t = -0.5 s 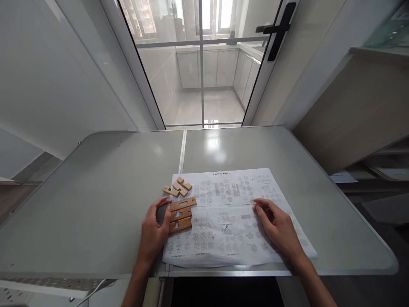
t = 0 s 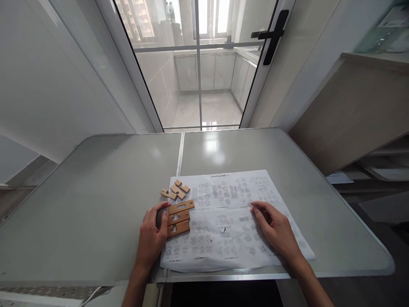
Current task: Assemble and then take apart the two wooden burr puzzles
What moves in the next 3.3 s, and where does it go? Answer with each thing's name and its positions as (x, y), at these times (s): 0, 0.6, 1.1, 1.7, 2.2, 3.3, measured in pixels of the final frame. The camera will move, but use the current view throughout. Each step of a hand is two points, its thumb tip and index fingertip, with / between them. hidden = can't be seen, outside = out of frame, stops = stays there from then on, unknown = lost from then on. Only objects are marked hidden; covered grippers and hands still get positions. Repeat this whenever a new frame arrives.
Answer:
left hand: (167, 212)/(169, 205) (167, 212)/(169, 204) (166, 212)/(169, 205) (167, 212)/(169, 204) (167, 212)/(169, 205) (179, 202)/(161, 186)

